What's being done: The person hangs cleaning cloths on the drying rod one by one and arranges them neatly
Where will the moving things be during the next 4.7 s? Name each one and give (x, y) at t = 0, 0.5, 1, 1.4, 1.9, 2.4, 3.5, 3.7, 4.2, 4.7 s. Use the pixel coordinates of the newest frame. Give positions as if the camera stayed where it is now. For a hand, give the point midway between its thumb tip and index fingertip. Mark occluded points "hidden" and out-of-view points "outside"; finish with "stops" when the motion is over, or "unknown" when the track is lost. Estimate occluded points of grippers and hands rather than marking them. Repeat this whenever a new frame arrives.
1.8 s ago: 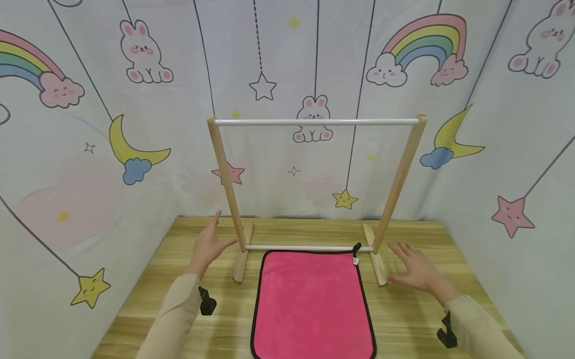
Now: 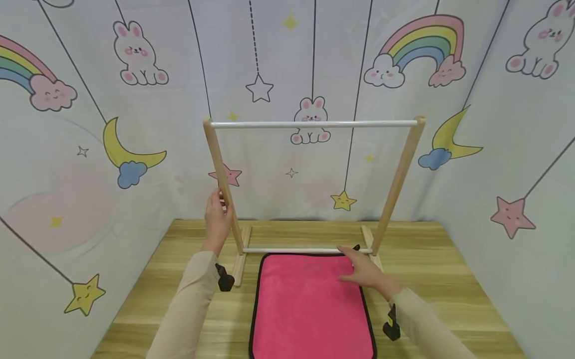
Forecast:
right hand: (331, 261) (315, 267) (307, 266) (305, 265) (302, 276) (301, 278) (303, 273) (303, 275) (302, 266) (303, 253)

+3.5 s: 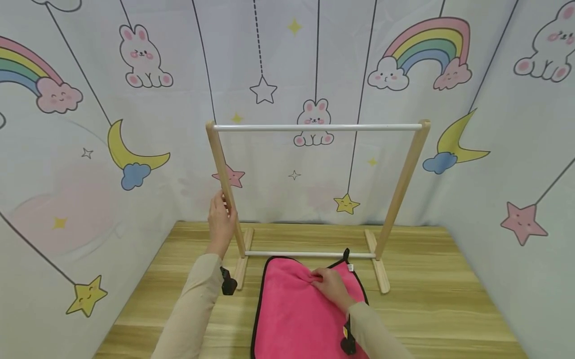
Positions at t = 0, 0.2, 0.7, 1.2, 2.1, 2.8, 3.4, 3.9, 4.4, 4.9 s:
pink cleaning cloth with black trim: (311, 312) (310, 312) (312, 309) (314, 300) (319, 250) (322, 221) (323, 197) (323, 176) (326, 149) (331, 137)
right hand: (305, 277) (305, 278) (304, 269) (304, 256) (310, 217) (312, 185) (311, 156) (313, 124) (319, 100) (337, 84)

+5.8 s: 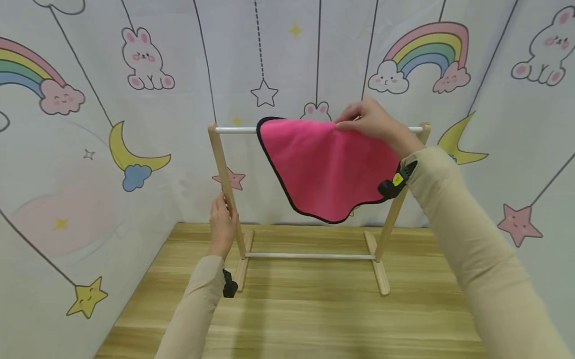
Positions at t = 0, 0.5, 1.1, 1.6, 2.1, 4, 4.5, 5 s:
pink cleaning cloth with black trim: (331, 158) (330, 158) (330, 153) (331, 156) (332, 161) (325, 158) (322, 155) (324, 145)
left hand: (227, 200) (226, 200) (227, 200) (227, 200) (225, 190) (256, 144) (252, 137) (257, 135)
right hand: (328, 127) (327, 128) (334, 113) (337, 127) (337, 132) (362, 120) (351, 122) (360, 107)

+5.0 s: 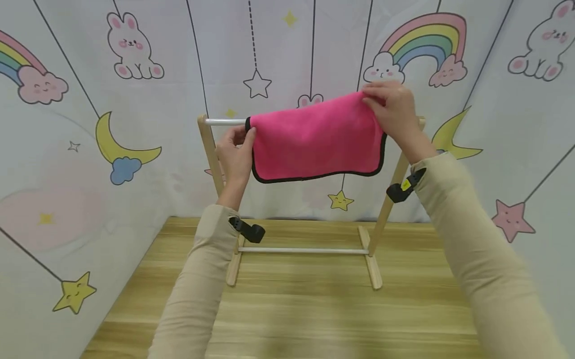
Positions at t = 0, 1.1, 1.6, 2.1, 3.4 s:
left hand: (249, 128) (246, 158) (241, 143) (244, 164) unknown
right hand: (355, 100) (382, 148) (382, 137) (380, 161) unknown

